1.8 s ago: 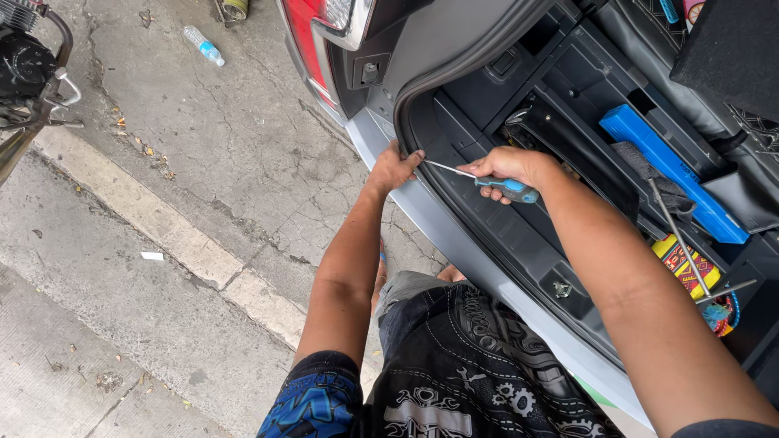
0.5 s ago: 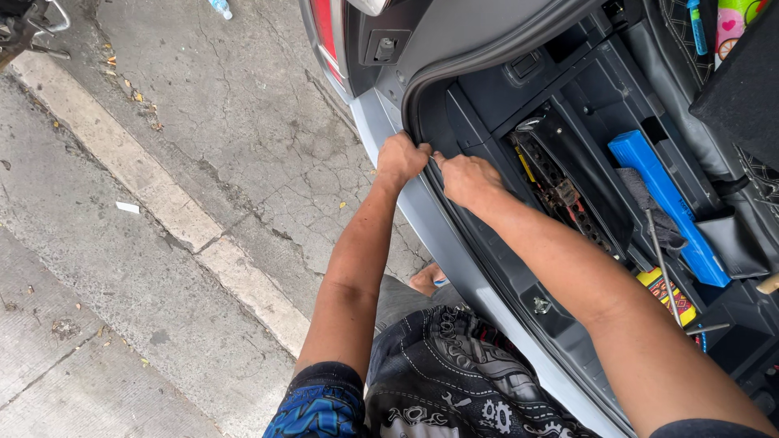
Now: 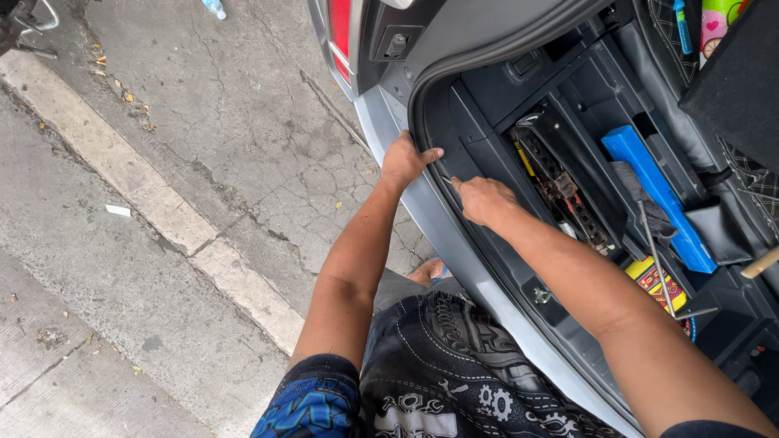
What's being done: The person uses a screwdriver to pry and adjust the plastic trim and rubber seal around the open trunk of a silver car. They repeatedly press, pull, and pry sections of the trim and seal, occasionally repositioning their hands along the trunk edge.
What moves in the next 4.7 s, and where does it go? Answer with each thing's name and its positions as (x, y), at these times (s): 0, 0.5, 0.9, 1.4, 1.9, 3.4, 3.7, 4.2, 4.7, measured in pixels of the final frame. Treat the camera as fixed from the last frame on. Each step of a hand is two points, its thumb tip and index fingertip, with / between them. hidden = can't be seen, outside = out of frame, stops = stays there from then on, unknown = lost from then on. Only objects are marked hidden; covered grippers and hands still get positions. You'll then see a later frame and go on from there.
blue-handled screwdriver: (463, 186) (487, 216) (474, 224) (460, 222) (467, 220) (452, 203) (461, 211) (455, 208) (457, 203)
left hand: (443, 150)/(413, 140) (436, 155)/(414, 135) (447, 178)/(419, 167) (440, 186)/(415, 173) (445, 189)/(421, 174) (438, 172)/(427, 181) (434, 176)/(426, 180) (438, 176)/(429, 178) (430, 171)/(415, 183)
right hand: (477, 201)/(457, 177) (474, 215)/(464, 198) (472, 235)/(468, 210) (456, 233)/(456, 210) (470, 227)/(454, 205) (456, 206)/(433, 191) (463, 225)/(456, 197) (459, 212)/(443, 203) (462, 213)/(449, 203)

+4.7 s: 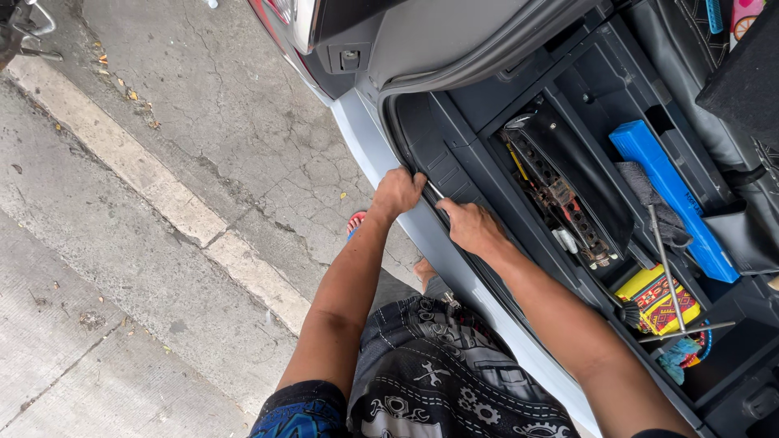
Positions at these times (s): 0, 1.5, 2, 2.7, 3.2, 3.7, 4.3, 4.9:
blue-handled screwdriver: (450, 204) (494, 296) (477, 281) (453, 290) (397, 249) (377, 246) (384, 240) (507, 325)
left hand: (422, 171)/(407, 182) (415, 170)/(409, 178) (421, 167)/(410, 177) (380, 154)/(397, 140) (382, 152)/(390, 148) (377, 144)/(394, 137) (369, 138)/(400, 129) (381, 132)/(386, 130)
right hand: (455, 215)/(442, 204) (484, 284)/(484, 266) (469, 269)/(498, 232) (446, 282)/(448, 265) (396, 238)/(404, 224) (382, 240)/(392, 228) (391, 236)/(386, 224) (502, 315)/(504, 312)

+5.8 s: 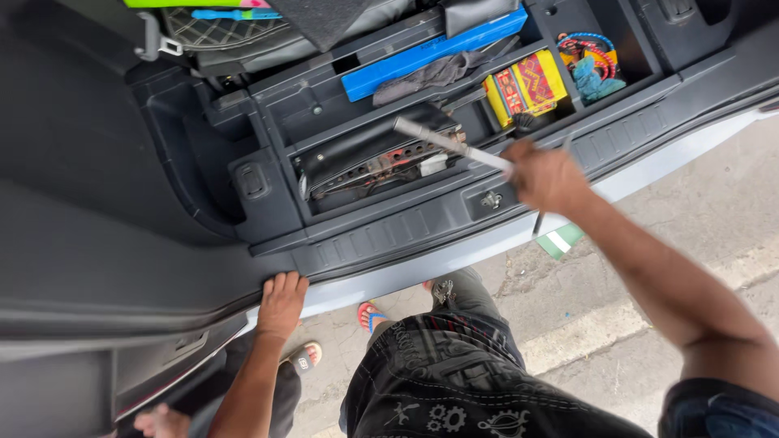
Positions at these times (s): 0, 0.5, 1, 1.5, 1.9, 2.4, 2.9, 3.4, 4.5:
blue-handled screwdriver: hidden hidden (296, 368) (565, 293) (634, 248) (590, 143) (559, 119) (555, 105) (557, 110)
metal cross lug wrench: (536, 178) (254, 418) outside hidden hidden hidden hidden hidden hidden
left hand: (298, 312)/(303, 283) (306, 280)/(306, 265) (304, 284)/(301, 270) (292, 275)/(293, 268) (432, 263)/(415, 250) (566, 149)/(569, 122) (542, 131)/(531, 114) (529, 128)/(521, 110) (528, 134)/(523, 121)
right hand: (509, 178)/(510, 163) (355, 389)/(337, 375) (298, 371)/(291, 357) (562, 268)/(554, 266) (622, 232)/(609, 242) outside outside outside outside

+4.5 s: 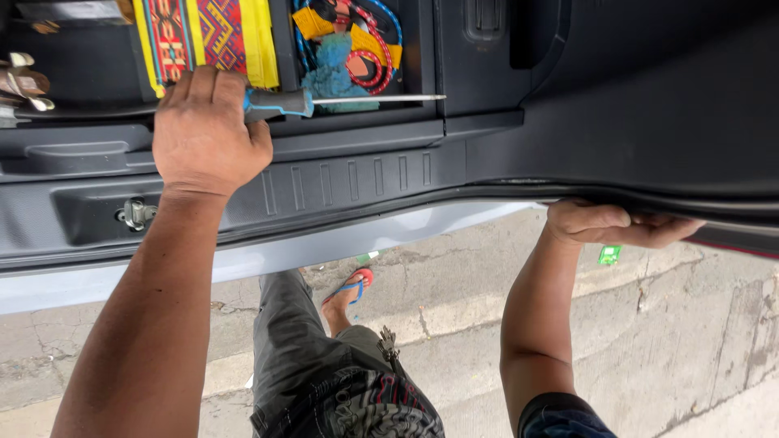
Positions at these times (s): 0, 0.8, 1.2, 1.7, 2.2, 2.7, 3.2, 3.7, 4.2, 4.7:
blue-handled screwdriver: (304, 103) (308, 103) (307, 102) (312, 103) (312, 100) (312, 88) (417, 233) (503, 201) (496, 201) (472, 188)
left hand: (248, 124)/(237, 100) (244, 121)/(237, 96) (245, 123)/(239, 97) (253, 124)/(243, 92) (256, 119)/(247, 86) (257, 108)/(244, 81) (409, 275)/(402, 249) (405, 226)/(398, 192) (353, 209)/(356, 215) (353, 189)/(352, 197)
right hand: (621, 223)/(700, 219) (531, 188)/(523, 219) (541, 178)/(539, 213) (502, 181)/(496, 210) (459, 197)/(456, 213) (456, 179)/(438, 203) (402, 249)/(402, 225) (514, 224)/(502, 196) (512, 220)/(496, 195) (489, 207)/(471, 183)

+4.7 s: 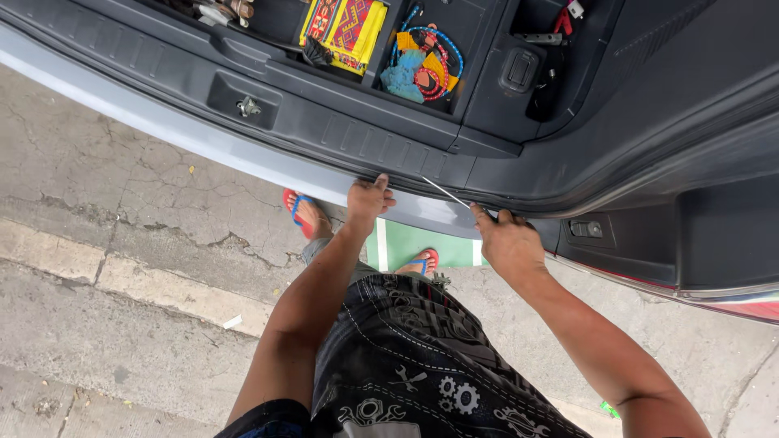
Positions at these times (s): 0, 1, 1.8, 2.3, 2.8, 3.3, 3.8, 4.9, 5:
blue-handled screwdriver: (475, 209) (463, 211) (446, 204) (430, 193) (424, 189) (388, 186) (334, 173) (390, 176) (375, 166)
left hand: (387, 173)/(384, 182) (400, 181)/(406, 186) (402, 184)/(407, 191) (402, 183)/(406, 190) (320, 151)/(327, 165) (323, 153)/(328, 166) (332, 164)/(332, 166) (301, 143)/(299, 150) (301, 144)/(299, 149)
right hand: (482, 230)/(475, 205) (461, 220)/(454, 203) (445, 208)/(437, 196) (432, 199)/(423, 186) (419, 184)/(410, 166) (386, 194)/(378, 176) (337, 181)/(326, 161) (381, 178)/(370, 169) (383, 174)/(369, 157)

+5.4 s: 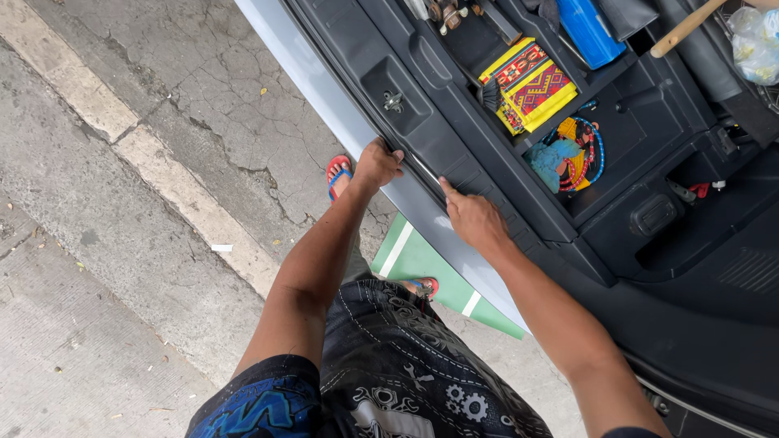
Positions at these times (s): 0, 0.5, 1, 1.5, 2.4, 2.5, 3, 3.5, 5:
blue-handled screwdriver: (446, 187) (436, 174) (430, 177) (417, 144) (405, 144) (394, 120) (400, 133) (400, 138) (381, 99)
left hand: (405, 147)/(397, 151) (403, 147)/(399, 152) (401, 128)/(398, 153) (383, 104)/(370, 123) (370, 82)/(355, 99) (370, 80)/(355, 97) (367, 73)/(354, 96) (364, 78)/(349, 91) (353, 54)/(348, 88)
right hand: (449, 201)/(441, 178) (440, 184)/(433, 163) (423, 173)/(419, 154) (408, 144)/(401, 126) (392, 137)/(386, 121) (391, 125)/(385, 101) (383, 122)/(377, 108) (388, 124)/(382, 114) (377, 106)/(371, 80)

